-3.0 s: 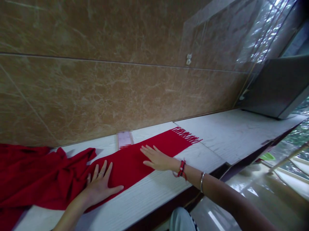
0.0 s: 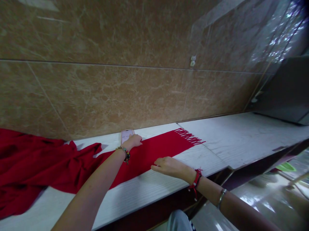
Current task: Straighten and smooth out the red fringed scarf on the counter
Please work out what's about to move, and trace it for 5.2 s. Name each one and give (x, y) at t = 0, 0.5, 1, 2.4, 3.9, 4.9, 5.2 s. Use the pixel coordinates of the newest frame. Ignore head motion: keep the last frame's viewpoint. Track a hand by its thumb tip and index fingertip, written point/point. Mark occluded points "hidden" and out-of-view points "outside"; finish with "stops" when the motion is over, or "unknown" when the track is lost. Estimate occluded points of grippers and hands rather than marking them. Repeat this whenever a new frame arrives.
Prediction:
red fringed scarf: (135, 159) (134, 157) (131, 157) (143, 147) (129, 150) stops
left hand: (141, 144)/(141, 142) (140, 140)/(142, 139) (137, 140)/(140, 137) unknown
right hand: (157, 169)/(153, 169) (156, 166)/(156, 168) (154, 164)/(150, 163) (193, 144)/(189, 143) (177, 147)/(169, 143) (174, 143)/(168, 138) (174, 144)/(170, 140)

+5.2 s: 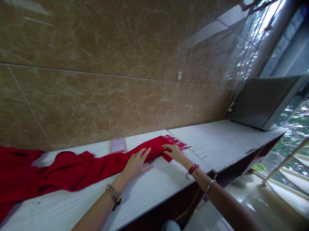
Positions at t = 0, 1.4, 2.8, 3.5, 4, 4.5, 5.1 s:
red fringed scarf: (118, 162) (123, 160) (114, 172) (118, 170) (118, 171) (119, 170) (122, 167)
left hand: (150, 165)/(150, 149) (154, 153)/(156, 151) (85, 182)/(94, 172) (112, 169)/(114, 170) (114, 166)/(118, 166) (115, 164)/(117, 165) (122, 184)/(125, 175)
right hand: (165, 151)/(161, 147) (169, 152)/(166, 152) (169, 156)/(163, 153) (165, 158)/(163, 160) (160, 163)/(157, 163) (160, 161)/(159, 163) (159, 164)/(156, 164)

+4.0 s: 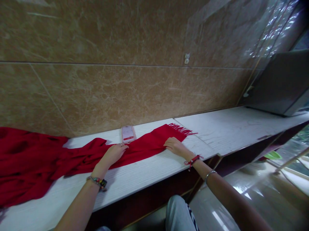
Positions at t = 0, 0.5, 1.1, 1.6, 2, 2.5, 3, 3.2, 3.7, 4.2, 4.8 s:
left hand: (125, 149)/(129, 149) (127, 147)/(128, 148) (133, 162)/(135, 155) (151, 155)/(153, 154) (152, 153)/(154, 153) (150, 153)/(152, 153) (151, 156)/(154, 157) (153, 156)/(154, 156) (146, 145)/(149, 143) (131, 146)/(132, 148) (130, 139)/(132, 139)
right hand: (166, 147)/(163, 147) (166, 146)/(165, 147) (165, 148)/(163, 148) (164, 147)/(163, 148) (164, 146)/(163, 147) (160, 149)/(160, 150) (163, 150)/(160, 151) (163, 150)/(160, 151) (160, 153)/(156, 153) (160, 153)/(157, 155) (161, 153)/(158, 155)

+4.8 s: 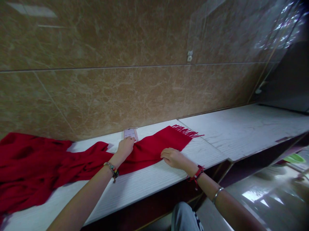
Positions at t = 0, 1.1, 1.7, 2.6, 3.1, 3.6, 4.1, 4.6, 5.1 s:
red fringed scarf: (134, 157) (131, 156) (129, 156) (130, 153) (130, 152) (132, 154) (131, 155) stops
left hand: (131, 143)/(134, 142) (138, 166)/(143, 164) (146, 162)/(149, 161) (134, 166)/(136, 166) (132, 163)/(136, 162) (130, 164)/(134, 164) (128, 167)/(132, 167) (119, 168)/(122, 169) (125, 168)/(125, 167)
right hand: (164, 158)/(161, 160) (162, 156)/(161, 158) (158, 160)/(155, 157) (155, 158)/(154, 160) (149, 162)/(148, 158) (145, 162)/(146, 163) (147, 164)/(147, 165) (148, 159)/(148, 162) (149, 157)/(146, 158)

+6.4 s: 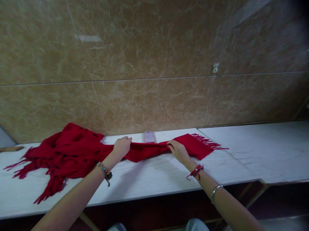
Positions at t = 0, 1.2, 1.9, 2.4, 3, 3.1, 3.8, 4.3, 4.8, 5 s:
red fringed scarf: (146, 151) (149, 164) (151, 162) (149, 161) (150, 163) (150, 161) (151, 157) (151, 151) (151, 147) (151, 146)
left hand: (127, 141)/(129, 142) (138, 169)/(136, 171) (144, 154)/(144, 154) (136, 146)/(138, 144) (161, 168)/(161, 155) (165, 164)/(164, 152) (178, 165)/(175, 154) (165, 159)/(174, 156) (158, 155)/(166, 152) (160, 153)/(165, 154)
right hand: (168, 145)/(166, 145) (173, 166)/(168, 166) (172, 166)/(165, 164) (173, 166)/(166, 163) (177, 152)/(176, 143) (180, 147)/(181, 139) (199, 142)/(198, 139) (202, 151)/(204, 152) (199, 147)/(201, 149) (194, 151)/(193, 145)

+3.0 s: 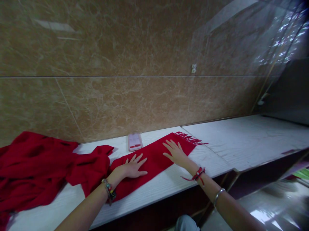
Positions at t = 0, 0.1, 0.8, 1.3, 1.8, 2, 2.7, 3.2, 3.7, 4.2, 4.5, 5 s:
red fringed scarf: (136, 169) (136, 168) (137, 162) (137, 156) (136, 152) (136, 150) (138, 147) (138, 154) (138, 150) (137, 152) stops
left hand: (148, 174)/(148, 159) (152, 169)/(150, 155) (165, 168)/(162, 156) (152, 163)/(161, 158) (144, 160)/(153, 155) (147, 157)/(151, 157) (146, 151)/(148, 149) (149, 169)/(152, 170) (142, 159)/(148, 161) (147, 165)/(154, 162) (150, 160)/(155, 161) (149, 157)/(154, 159)
right hand: (164, 153)/(163, 144) (167, 148)/(167, 139) (184, 141)/(183, 137) (187, 149)/(189, 150) (184, 146)/(186, 147) (180, 151)/(179, 145) (181, 155)/(177, 152) (187, 159)/(183, 158) (189, 158)/(184, 155) (187, 160)/(182, 158) (186, 158)/(181, 157) (188, 156)/(183, 155)

